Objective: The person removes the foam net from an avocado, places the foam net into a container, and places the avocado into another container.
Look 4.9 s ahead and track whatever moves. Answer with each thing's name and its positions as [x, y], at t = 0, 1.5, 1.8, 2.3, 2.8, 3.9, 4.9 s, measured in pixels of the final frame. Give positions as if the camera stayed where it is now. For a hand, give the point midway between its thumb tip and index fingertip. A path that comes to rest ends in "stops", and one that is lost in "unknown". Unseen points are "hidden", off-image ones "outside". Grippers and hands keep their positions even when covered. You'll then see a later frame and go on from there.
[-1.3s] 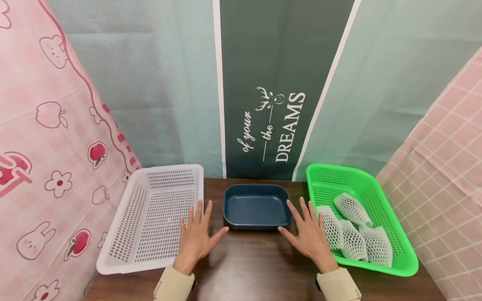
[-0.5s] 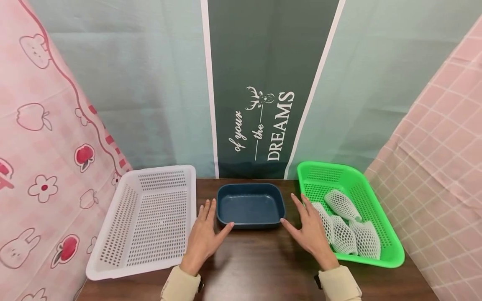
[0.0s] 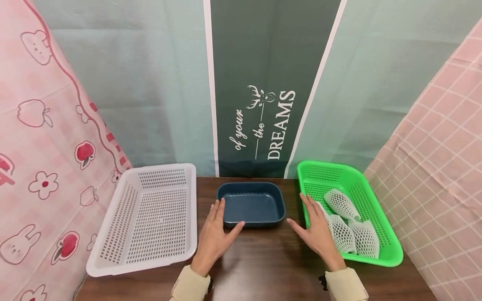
left hand: [237, 213] [262, 219] [265, 221] [271, 223] unknown
right hand: [301, 209] [319, 213] [322, 214] [326, 215] [332, 216] [349, 219] [367, 221]

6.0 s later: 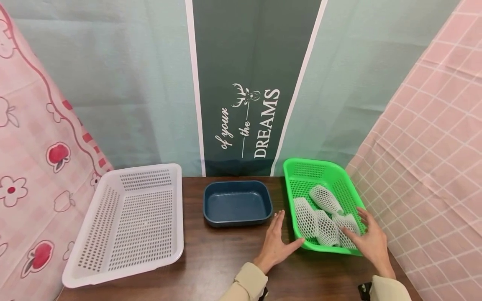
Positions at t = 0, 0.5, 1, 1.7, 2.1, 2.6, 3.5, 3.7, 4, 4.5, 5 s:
left hand: [299, 226] [300, 227] [304, 228] [309, 229] stops
right hand: [358, 220] [357, 224] [357, 227] [354, 228] [352, 229] [352, 230] [350, 230] [350, 231] [349, 230] [349, 227] [351, 226]

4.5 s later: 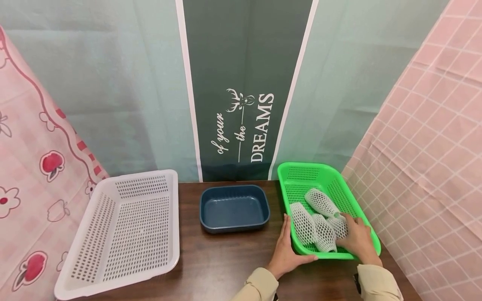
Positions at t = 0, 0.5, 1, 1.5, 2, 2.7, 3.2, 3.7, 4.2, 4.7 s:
white foam net: [339, 227] [340, 226] [342, 223] [344, 220] [343, 219] [339, 216] [333, 215] [327, 215] [321, 218] [314, 220]
dark green avocado: [340, 227] [341, 226] [343, 224] [344, 221] [344, 220] [340, 217] [334, 215] [328, 216] [322, 219] [314, 221]
left hand: [308, 236] [307, 236] [309, 234] [304, 224] [302, 219] [293, 215] [286, 214] [282, 213] [277, 215] [277, 218]
right hand: [347, 230] [349, 229] [351, 225] [353, 223] [350, 221] [346, 219] [339, 217] [334, 217] [328, 220] [320, 223]

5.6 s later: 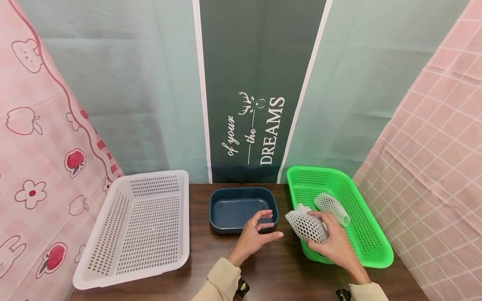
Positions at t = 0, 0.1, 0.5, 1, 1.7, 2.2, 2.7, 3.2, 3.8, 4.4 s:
white foam net: [307, 227] [306, 227] [301, 228] [293, 231] [285, 236] [281, 236] [276, 231] [271, 225] [267, 225] [261, 227]
dark green avocado: [308, 228] [306, 228] [302, 229] [294, 232] [285, 237] [282, 237] [277, 232] [271, 226] [267, 225] [261, 228]
left hand: [282, 225] [282, 224] [281, 223] [279, 223] [280, 226] [280, 231] [272, 228] [264, 224] [261, 222] [256, 227]
right hand: [316, 230] [315, 231] [309, 232] [300, 234] [293, 240] [288, 239] [286, 233] [284, 227] [283, 227] [277, 229]

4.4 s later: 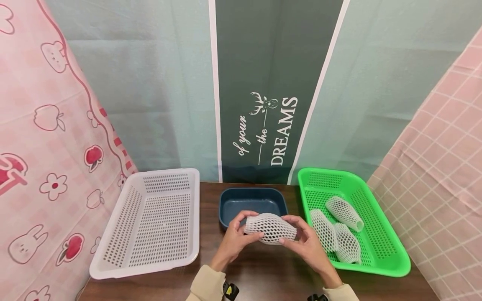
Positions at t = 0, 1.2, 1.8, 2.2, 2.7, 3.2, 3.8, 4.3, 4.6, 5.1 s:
white foam net: [270, 228] [260, 240] [258, 246] [256, 250] [255, 253] stops
dark green avocado: [270, 229] [260, 241] [258, 247] [256, 250] [255, 254] [253, 255] stops
left hand: [266, 227] [255, 240] [252, 246] [250, 249] [249, 253] [246, 254] [244, 255] [242, 254] [234, 251] [243, 256]
right hand: [287, 231] [277, 243] [276, 247] [275, 252] [274, 255] stops

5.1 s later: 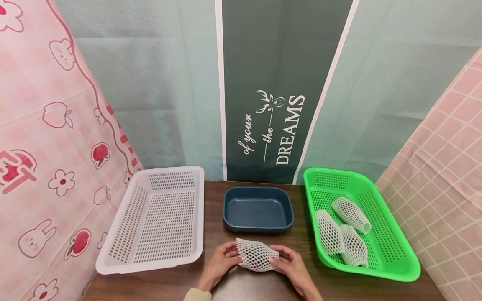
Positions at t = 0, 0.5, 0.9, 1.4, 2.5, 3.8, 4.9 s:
white foam net: [256, 255] [257, 256] [256, 256] [264, 255] [269, 253] [273, 219] [264, 207]
dark green avocado: [255, 256] [255, 256] [253, 256] [249, 253] [246, 252] [211, 226] [180, 186]
left hand: [247, 256] [252, 260] [251, 259] [248, 256] [250, 253] [212, 226] [183, 188]
right hand: [276, 258] [275, 258] [275, 258] [284, 252] [287, 253] [292, 220] [280, 205]

